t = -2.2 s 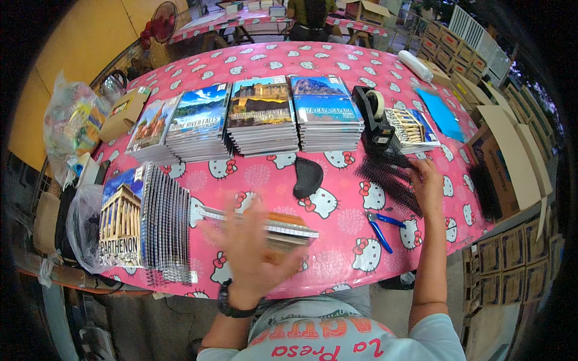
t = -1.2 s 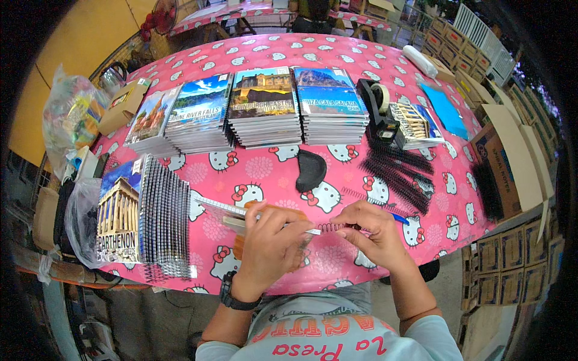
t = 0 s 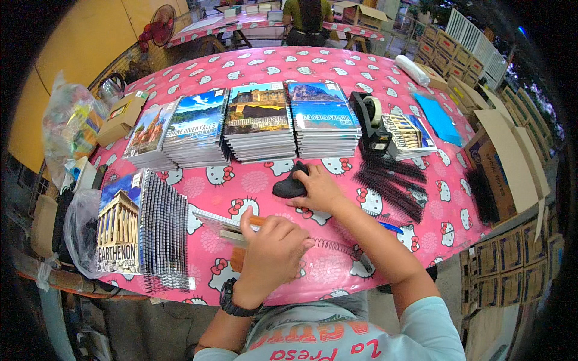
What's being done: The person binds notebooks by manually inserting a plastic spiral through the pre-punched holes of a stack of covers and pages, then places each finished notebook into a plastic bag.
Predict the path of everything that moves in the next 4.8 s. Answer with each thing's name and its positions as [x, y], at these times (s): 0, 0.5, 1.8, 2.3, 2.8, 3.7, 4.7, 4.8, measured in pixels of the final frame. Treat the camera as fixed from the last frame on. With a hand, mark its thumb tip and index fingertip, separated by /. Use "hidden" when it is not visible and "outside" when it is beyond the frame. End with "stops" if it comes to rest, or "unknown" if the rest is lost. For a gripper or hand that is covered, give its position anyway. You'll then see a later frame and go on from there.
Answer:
Parthenon cover notebook: [248, 227] [252, 228] [256, 237] [261, 233] [270, 229] [275, 225] [272, 236] [270, 232]
black plastic spiral coil: [341, 247] [347, 250] [334, 251] [310, 235] [298, 229] [285, 215] [277, 223] [274, 219]
black rubber pad: [293, 183] [334, 222] [309, 219] [305, 210] [308, 211] [296, 192] [285, 205] [285, 205]
left hand: [311, 244]/[305, 236] [312, 245]/[308, 233] [281, 244]/[268, 209] [249, 227]/[211, 193] [253, 218]/[222, 189] [236, 212]/[225, 194] [284, 231]/[275, 222] [283, 227]/[270, 216]
right hand: [292, 202]/[296, 175] [353, 230]/[334, 226] [326, 237]/[303, 221] [312, 222]/[298, 209] [321, 220]/[298, 210] [294, 208]/[288, 180] [290, 234]/[287, 220] [292, 227]/[285, 215]

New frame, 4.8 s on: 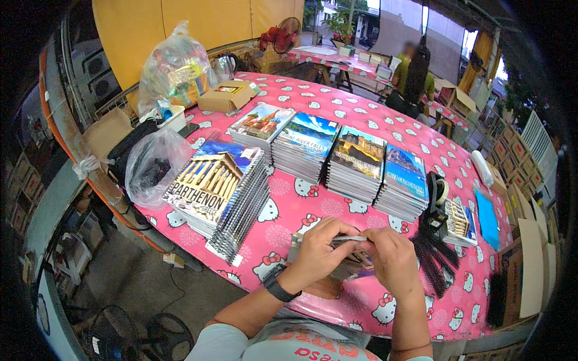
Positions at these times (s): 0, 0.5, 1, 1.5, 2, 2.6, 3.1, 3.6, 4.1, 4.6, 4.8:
Parthenon cover notebook: [345, 244] [224, 159] [221, 182] [213, 181] [215, 173] stops
black plastic spiral coil: [349, 237] [278, 172] [251, 199] [238, 194] [234, 184] stops
Parthenon cover notebook: [460, 221] [460, 221] [460, 221] [460, 221] [465, 222] [461, 223] [391, 234] [349, 235] [341, 235] [330, 245] [325, 239]
left hand: [355, 245]/[352, 231] [165, 188]/[159, 176] [163, 180]/[177, 175] [164, 185]/[162, 173] [215, 219]/[212, 209] [326, 253]/[321, 226] [329, 226]/[354, 221] [298, 239]/[299, 215] [294, 236]/[293, 219] [288, 220]/[279, 201] [285, 201]/[289, 192]
right hand: [365, 245]/[367, 234] [296, 105]/[292, 113] [258, 146]/[254, 147] [263, 161]/[269, 143] [451, 233]/[452, 221] [443, 244]/[448, 233] [370, 277]/[370, 261] [372, 269]/[379, 254] [366, 271]/[371, 257] [356, 262]/[355, 245] [349, 262]/[345, 256]

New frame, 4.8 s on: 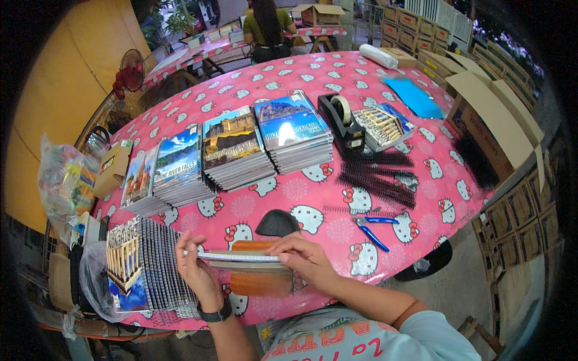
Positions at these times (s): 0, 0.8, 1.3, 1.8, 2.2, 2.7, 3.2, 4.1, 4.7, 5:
black rubber pad: [278, 223] [278, 223] [278, 223] [278, 223] [278, 223] [276, 226] [294, 230] [338, 240] [321, 243] [310, 246]
black plastic spiral coil: [356, 211] [351, 202] [337, 242] [333, 244] [332, 252] [336, 256] [346, 247] [356, 257] [369, 250] [336, 253]
left hand: [188, 244]/[188, 231] [290, 267]/[249, 238] [306, 261]/[298, 245] [295, 261]/[295, 259] [296, 260]/[295, 255] [312, 269]/[307, 261] [305, 265]/[301, 254] [302, 261]/[298, 251] [282, 262]/[274, 250] [281, 259]/[269, 247]
right hand: [281, 258]/[275, 253] [351, 210]/[339, 197] [323, 251]/[312, 240] [321, 254]/[315, 249] [320, 261]/[307, 246] [286, 230]/[271, 215] [306, 255]/[280, 226] [362, 219]/[320, 241] [355, 235]/[316, 244] [339, 244]/[305, 241]

